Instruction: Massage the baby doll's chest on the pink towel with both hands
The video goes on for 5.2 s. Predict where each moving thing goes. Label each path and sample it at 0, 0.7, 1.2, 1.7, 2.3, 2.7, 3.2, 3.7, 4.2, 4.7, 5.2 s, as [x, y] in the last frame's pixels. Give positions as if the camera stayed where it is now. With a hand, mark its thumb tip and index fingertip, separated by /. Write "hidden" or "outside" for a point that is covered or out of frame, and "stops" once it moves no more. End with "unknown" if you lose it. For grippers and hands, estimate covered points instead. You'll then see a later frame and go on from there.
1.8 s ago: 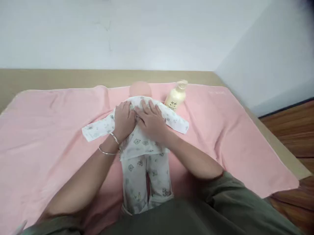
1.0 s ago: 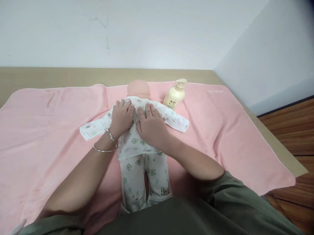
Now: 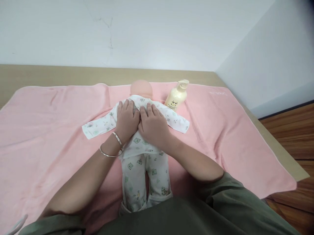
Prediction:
left hand: [134, 109]/[138, 103] [135, 110]/[142, 102] [137, 109]/[137, 101] [138, 113]/[138, 103] [144, 117]/[143, 106] [135, 108]/[140, 107] [143, 116]/[142, 105] [133, 109]/[139, 108] [142, 117]/[142, 107] [136, 108]/[138, 101] [140, 113]/[142, 108]
right hand: [139, 121]/[141, 107] [139, 121]/[141, 106] [144, 113]/[146, 99] [143, 113]/[146, 100] [149, 103]/[151, 98] [141, 121]/[143, 107] [148, 108]/[148, 98] [140, 120]/[140, 107] [146, 108]/[146, 101] [141, 120]/[140, 107] [145, 109]/[145, 99]

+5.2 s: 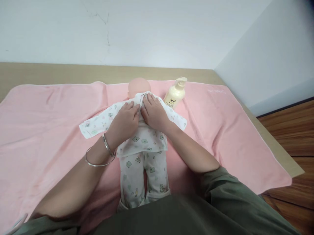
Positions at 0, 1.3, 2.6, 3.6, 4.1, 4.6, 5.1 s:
left hand: [137, 111]/[140, 107] [131, 107]/[135, 102] [139, 115]/[139, 105] [135, 109]/[132, 100] [139, 114]/[142, 106] [133, 107]/[134, 101] [138, 115]/[141, 105]
right hand: [143, 108]/[143, 98] [137, 119]/[137, 106] [145, 110]/[143, 101] [143, 108]/[142, 97] [144, 107]/[149, 97] [138, 117]/[143, 103] [144, 109]/[146, 99]

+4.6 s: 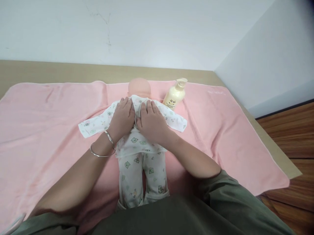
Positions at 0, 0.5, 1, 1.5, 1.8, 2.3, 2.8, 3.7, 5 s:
left hand: [132, 107]/[134, 101] [138, 116]/[140, 105] [135, 109]/[136, 102] [140, 117]/[141, 107] [134, 110]/[136, 105] [141, 117]/[141, 105] [131, 106]/[134, 101] [135, 108]/[133, 98] [134, 108]/[132, 100]
right hand: [138, 117]/[143, 103] [144, 110]/[145, 99] [141, 114]/[140, 102] [145, 108]/[145, 97] [139, 116]/[140, 104] [146, 107]/[146, 97] [139, 121]/[136, 108] [145, 105]/[139, 90] [141, 112]/[138, 98]

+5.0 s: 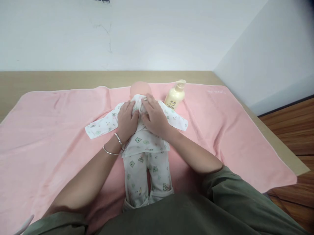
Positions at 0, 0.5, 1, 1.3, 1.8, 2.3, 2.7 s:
left hand: [137, 110]/[135, 102] [136, 110]/[134, 102] [139, 109]/[142, 108] [150, 80]/[157, 79] [160, 71]/[176, 82] [125, 76]/[137, 71] [76, 73]/[102, 54]
right hand: [144, 113]/[140, 100] [143, 113]/[139, 103] [140, 121]/[137, 117] [169, 86]/[164, 74] [172, 82]/[169, 78] [174, 78]/[167, 79] [176, 75]/[171, 75]

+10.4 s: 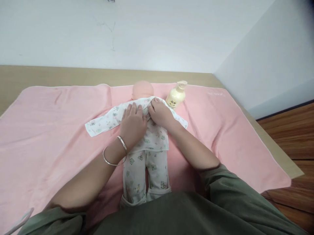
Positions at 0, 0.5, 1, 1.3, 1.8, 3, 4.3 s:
left hand: [143, 115]/[141, 105] [139, 107]/[142, 107] [139, 108]/[137, 101] [140, 109]/[140, 107] [141, 108]/[142, 108] [137, 107]/[139, 102] [139, 108]/[142, 102]
right hand: [150, 105]/[149, 105] [143, 117]/[146, 106] [145, 107]/[149, 99] [145, 106]/[148, 98] [146, 111]/[146, 112] [144, 111]/[146, 103] [144, 111]/[145, 102]

